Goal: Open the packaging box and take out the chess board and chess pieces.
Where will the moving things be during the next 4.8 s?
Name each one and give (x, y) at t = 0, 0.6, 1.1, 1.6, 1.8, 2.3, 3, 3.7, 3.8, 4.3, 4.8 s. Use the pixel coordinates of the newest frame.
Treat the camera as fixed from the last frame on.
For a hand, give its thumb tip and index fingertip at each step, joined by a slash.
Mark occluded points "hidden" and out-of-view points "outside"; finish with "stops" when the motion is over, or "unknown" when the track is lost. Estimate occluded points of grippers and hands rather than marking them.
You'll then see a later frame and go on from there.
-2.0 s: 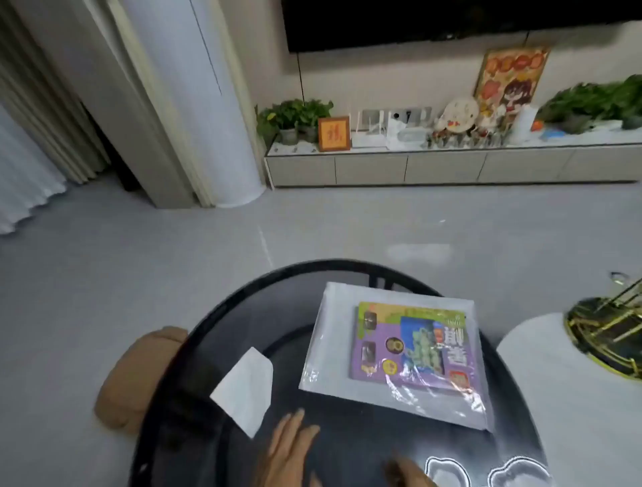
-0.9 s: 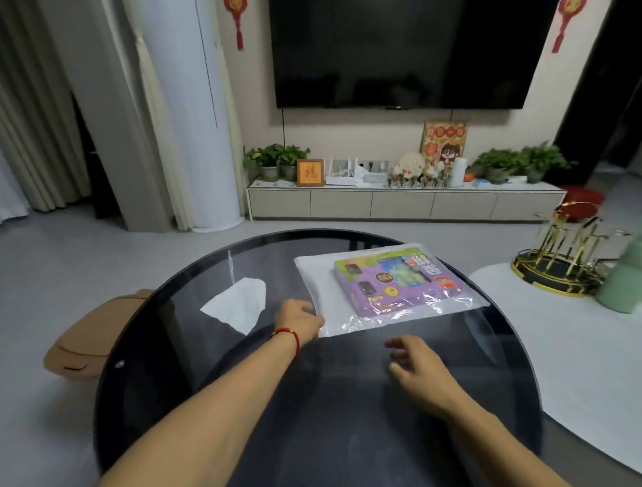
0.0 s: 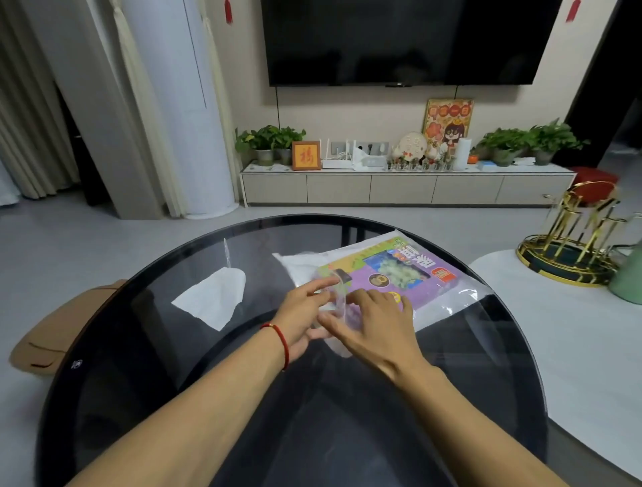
clear and white plastic bag: (381, 284) (380, 280) (387, 281) (380, 287) (375, 296) (362, 305) (355, 306) (353, 294) (353, 294) (346, 284) (336, 273)
purple cardboard chess box: (391, 276) (386, 277) (393, 276) (370, 283) (352, 306) (353, 315) (333, 316) (313, 314) (313, 315) (302, 301) (294, 292)
blue chess piece case with clear lid: (397, 269) (396, 269) (403, 265) (384, 271) (363, 282) (368, 298) (340, 295) (320, 294) (319, 294) (317, 285) (309, 277)
metal ring puzzle: hidden hidden hidden hidden hidden hidden hidden (303, 336) (302, 339) (287, 321) (289, 307)
metal ring puzzle: (342, 275) (341, 276) hidden hidden hidden hidden hidden (270, 311) (268, 314) (258, 300) (256, 292)
left hand: (329, 295)/(341, 283) (342, 298)/(343, 293) (353, 296)/(347, 292) (343, 296)/(342, 292) (314, 322)/(313, 317) (303, 343)/(282, 317) (264, 322)/(264, 318) (255, 323)/(251, 322) (250, 325)/(251, 323) (243, 310)/(244, 311) (241, 301)/(242, 301)
right hand: (326, 309)/(347, 311) (374, 291)/(369, 294) (376, 282)/(373, 295) (378, 284)/(371, 278) (366, 300)/(365, 286) (297, 309)/(292, 288) (298, 319)/(299, 299) (308, 315)/(320, 300) (310, 315)/(321, 301) (347, 310)/(372, 294) (331, 332)/(343, 333)

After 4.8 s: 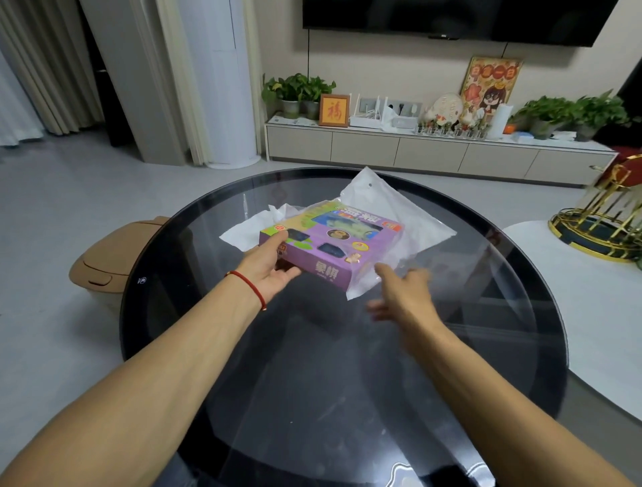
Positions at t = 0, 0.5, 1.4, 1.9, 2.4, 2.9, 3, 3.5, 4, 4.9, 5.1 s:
clear and white plastic bag: (381, 221) (383, 225) (402, 228) (422, 222) (413, 205) (406, 202) stops
purple cardboard chess box: (333, 238) (337, 241) (344, 259) (296, 235) (267, 220) (317, 244) (338, 256) (363, 289) (359, 315) (366, 306) (350, 305)
blue chess piece case with clear lid: (348, 225) (353, 227) (361, 245) (314, 224) (285, 206) (335, 233) (355, 248) (380, 286) (374, 292) (364, 281) (345, 288)
metal ring puzzle: (331, 250) (337, 254) (328, 278) (265, 244) (238, 234) (278, 255) (293, 265) (304, 300) (334, 352) (432, 306) (419, 297)
metal ring puzzle: (297, 235) (301, 236) (297, 248) (247, 214) (217, 205) (266, 218) (285, 227) (306, 259) (301, 315) (408, 341) (408, 336)
left hand: (293, 236)/(292, 238) (321, 253)/(304, 245) (313, 272)/(304, 254) (255, 231)/(257, 223) (224, 220)/(227, 212) (270, 240)/(274, 229) (285, 251)/(291, 242) (299, 278)/(305, 276) (312, 275)/(302, 260) (390, 356)/(393, 302) (395, 357)/(381, 299)
right hand: (380, 270)/(388, 273) (370, 306)/(364, 300) (401, 263)/(421, 263) (392, 243)/(393, 244) (374, 207)/(382, 207) (400, 207)/(390, 217) (404, 238)/(393, 242) (430, 298)/(420, 277) (411, 276)/(398, 250) (426, 302)/(457, 322) (427, 285)/(437, 298)

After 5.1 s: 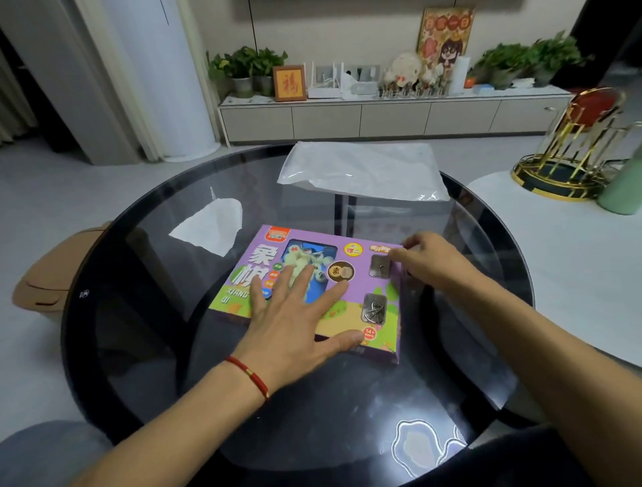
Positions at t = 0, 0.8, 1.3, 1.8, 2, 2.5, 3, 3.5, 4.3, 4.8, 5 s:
purple cardboard chess box: (311, 286) (292, 271) (295, 274) (291, 277) (292, 275) (289, 276) (287, 265) (267, 174) (344, 161) (338, 167) (338, 167)
clear plastic packaging tray: hidden hidden hidden (360, 263) (361, 267) (385, 267) (417, 263) (411, 259) (354, 255) (318, 277) (318, 277)
blue chess piece case with clear lid: (304, 269) (275, 261) (277, 264) (278, 254) (277, 255) (373, 265) (409, 262) (402, 256) (344, 248) (310, 270) (310, 270)
metal ring puzzle: (380, 266) (343, 231) (346, 242) (376, 244) (387, 245) (414, 247) (463, 239) (462, 239) (409, 230) (363, 250) (363, 250)
metal ring puzzle: (374, 308) (354, 266) (355, 278) (387, 278) (400, 278) (431, 279) (452, 272) (473, 265) (413, 263) (377, 284) (377, 284)
folded white and red chess board sheet: hidden hidden hidden hidden hidden hidden (375, 268) (364, 258) (310, 245) (270, 275) (270, 275)
left hand: (358, 333)/(342, 275) (348, 294)/(317, 253) (343, 304)/(318, 265) (344, 274)/(322, 284) (337, 269)/(327, 275) (330, 264)/(329, 274) (348, 245)/(337, 241) (322, 169)/(315, 170) (376, 154)/(359, 173) (297, 286)/(284, 242) (284, 289)/(276, 244)
right hand: (390, 252)/(401, 264) (359, 246)/(366, 266) (361, 257)/(375, 271) (373, 255)/(373, 262) (373, 267)/(381, 282) (439, 268)/(449, 277) (485, 252)/(496, 255) (481, 255)/(493, 260) (422, 250)/(432, 243) (381, 266)/(394, 254) (363, 241)/(362, 236)

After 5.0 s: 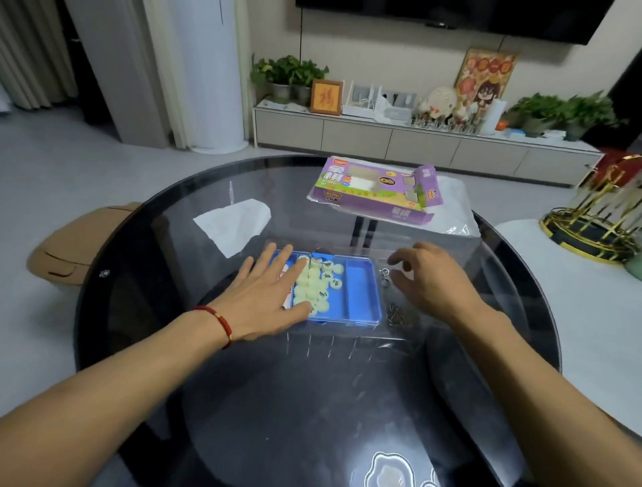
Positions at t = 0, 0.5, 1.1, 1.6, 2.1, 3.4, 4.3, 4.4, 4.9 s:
clear plastic packaging tray: (333, 298) (333, 298) (333, 298) (333, 298) (333, 298) (337, 294) (362, 304) (363, 293) (363, 293)
blue chess piece case with clear lid: (326, 288) (326, 288) (326, 288) (326, 288) (326, 288) (329, 284) (410, 243) (414, 249) (460, 237)
metal ring puzzle: (385, 276) (392, 249) (471, 259) (476, 262) stops
metal ring puzzle: (395, 315) (395, 315) (395, 315) (399, 309) (400, 299) (491, 263) stops
small white paper slip: hidden hidden hidden hidden hidden hidden (328, 295) (328, 295) (337, 283)
folded white and red chess board sheet: (288, 286) (288, 286) (288, 286) (288, 286) (288, 286) (288, 286) (388, 204) (394, 210) (454, 196)
left hand: (308, 305)/(303, 255) (308, 301)/(303, 253) (319, 299)/(313, 252) (319, 299)/(312, 252) (320, 299)/(312, 252) (266, 268)/(278, 265) (305, 269)/(315, 260) (323, 294)/(334, 272) (346, 270)/(346, 268)
right hand: (393, 268)/(391, 263) (389, 251)/(395, 262) (468, 259)/(473, 253) (415, 321)/(405, 316) (404, 303)/(414, 314) (322, 267)/(330, 246) (417, 219)/(426, 239) (422, 225)/(430, 242) (480, 219)/(481, 243)

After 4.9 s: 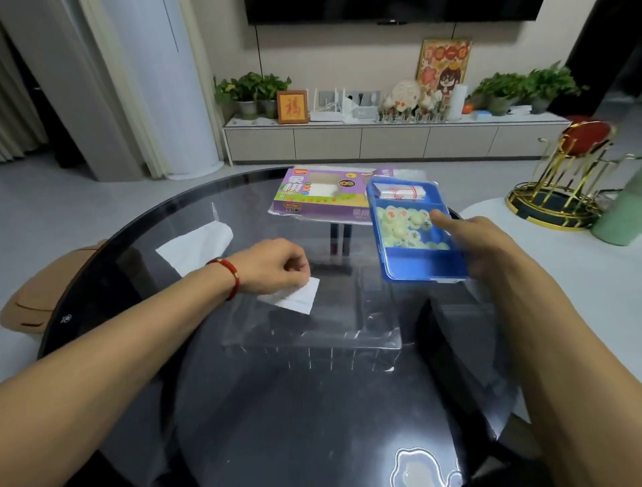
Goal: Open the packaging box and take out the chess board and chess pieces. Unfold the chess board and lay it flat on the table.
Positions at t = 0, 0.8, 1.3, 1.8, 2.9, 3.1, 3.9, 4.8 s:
clear plastic packaging tray: (313, 309) (313, 309) (313, 309) (316, 305) (330, 186) (329, 180) stops
blue chess piece case with clear lid: (417, 229) (557, 245) (502, 241) (434, 248) (393, 264) (332, 288) (296, 304) (321, 291)
small white paper slip: (293, 294) (467, 225) hidden hidden (463, 232) stops
folded white and red chess board sheet: (400, 192) (568, 213) (499, 206) (422, 214) (375, 229) (322, 254) (286, 269) (286, 269)
left hand: (303, 279)/(303, 278) (447, 210)/(448, 206) (371, 243)/(377, 237) (233, 301)/(233, 290) (274, 192)/(274, 187) (282, 270)/(288, 253) (312, 346)/(293, 293) (240, 304)/(208, 263)
right hand: (426, 210)/(434, 233) (596, 235)/(595, 248) (534, 222)/(532, 236) (459, 228)/(464, 243) (413, 234)/(414, 259) (355, 258)/(360, 286) (317, 288)/(332, 288) (370, 276)/(365, 280)

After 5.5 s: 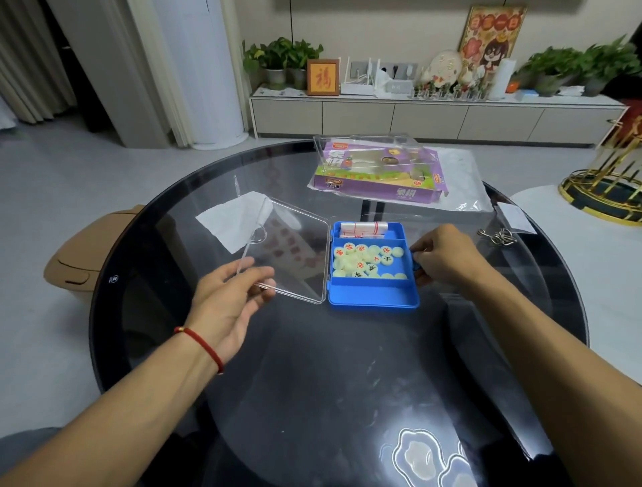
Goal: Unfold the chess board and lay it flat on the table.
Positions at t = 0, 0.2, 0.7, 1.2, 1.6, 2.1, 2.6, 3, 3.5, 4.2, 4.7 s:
clear plastic packaging tray: (371, 155) (371, 155) (371, 155) (371, 155) (371, 155) (371, 155) (371, 155) (371, 155) (374, 153) (245, 151) (259, 161)
blue chess piece case with clear lid: (371, 264) (353, 269) (330, 281) (303, 283) (299, 286) (253, 247) (245, 250) stops
folded white and red chess board sheet: (363, 230) (351, 233) (343, 240) (313, 237) (314, 232) (336, 221) (335, 238) (360, 222) (363, 208) (346, 220) (340, 228)
left hand: (271, 271)/(259, 261) (268, 266)/(252, 256) (243, 253)/(222, 245) (211, 265)/(190, 255) (199, 270)/(180, 258) (149, 263)/(136, 253) (147, 269)/(140, 282) (227, 221)/(218, 239) (339, 160)/(332, 167) (206, 164)/(200, 166) (217, 158)/(210, 165)
right hand: (417, 254)/(409, 258) (402, 262)/(396, 269) (367, 228)/(365, 229) (330, 246)/(333, 232) (330, 233)/(336, 235) (354, 230)/(354, 231) (348, 238)/(353, 243) (374, 222)/(376, 227) (379, 212)/(378, 217) (362, 221)/(364, 227) (357, 220)/(361, 225)

